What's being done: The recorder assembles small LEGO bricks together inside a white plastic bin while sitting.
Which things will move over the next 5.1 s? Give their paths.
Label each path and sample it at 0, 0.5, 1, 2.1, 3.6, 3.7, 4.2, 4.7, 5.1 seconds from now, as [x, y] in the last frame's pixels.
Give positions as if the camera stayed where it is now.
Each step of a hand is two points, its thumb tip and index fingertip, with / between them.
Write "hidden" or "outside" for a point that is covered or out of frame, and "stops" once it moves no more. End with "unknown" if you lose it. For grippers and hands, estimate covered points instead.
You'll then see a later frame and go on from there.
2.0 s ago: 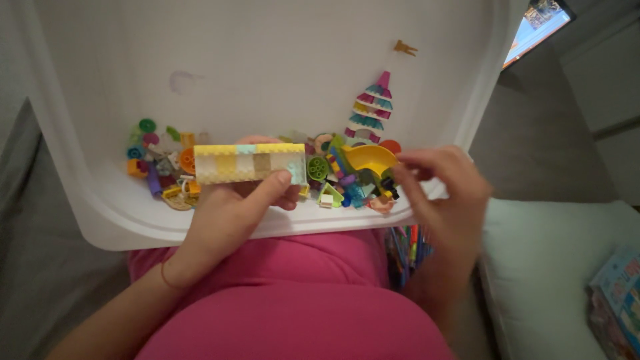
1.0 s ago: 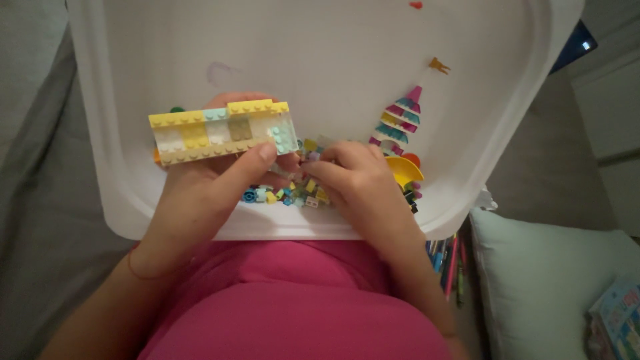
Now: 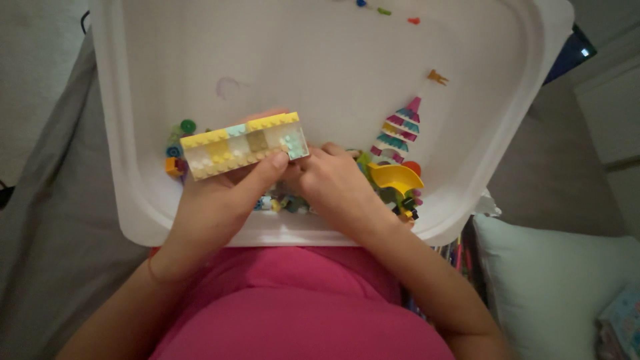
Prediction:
yellow, white and mint LEGO assembly: [245, 146] [235, 138] [286, 164] [290, 168] [242, 123] [238, 121] [244, 125] stops
left hand: [279, 157]/[282, 124] [256, 144]/[281, 132] [311, 180]/[313, 171] [315, 180]/[316, 149] [228, 140]/[248, 111] [224, 140]/[239, 109] [228, 142]/[251, 117] [228, 144]/[247, 111] [227, 144]/[245, 110]
right hand: [296, 186]/[287, 176] [305, 184]/[305, 170] [352, 188]/[356, 170] [362, 175]/[363, 164] [346, 170]/[351, 160] [345, 169]/[348, 160] [332, 179]/[333, 168] [318, 187]/[310, 180] [319, 186]/[311, 182]

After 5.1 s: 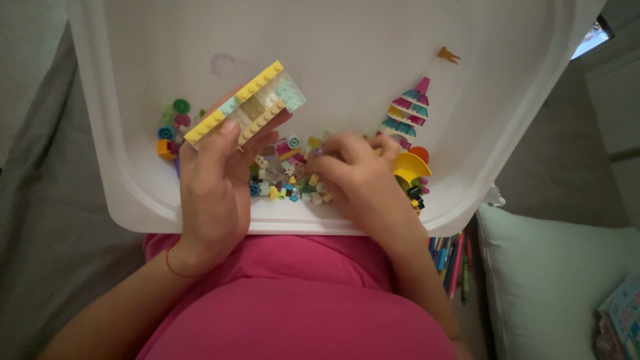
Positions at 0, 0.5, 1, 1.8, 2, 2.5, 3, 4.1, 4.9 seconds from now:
yellow, white and mint LEGO assembly: [247, 107] [252, 110] [256, 110] [260, 113] [261, 114] [260, 114] [258, 113] stops
left hand: [224, 124]/[244, 88] [231, 125]/[253, 89] [234, 125]/[261, 93] [239, 127]/[264, 101] [238, 127]/[266, 99] [238, 128]/[266, 98] [237, 127]/[265, 97] stops
right hand: [322, 172]/[313, 167] [314, 180]/[302, 171] [317, 185]/[296, 178] [311, 191]/[287, 182] [310, 188]/[288, 181] [301, 188]/[292, 174] [290, 202]/[288, 192] [292, 194]/[285, 176] [285, 194]/[296, 177]

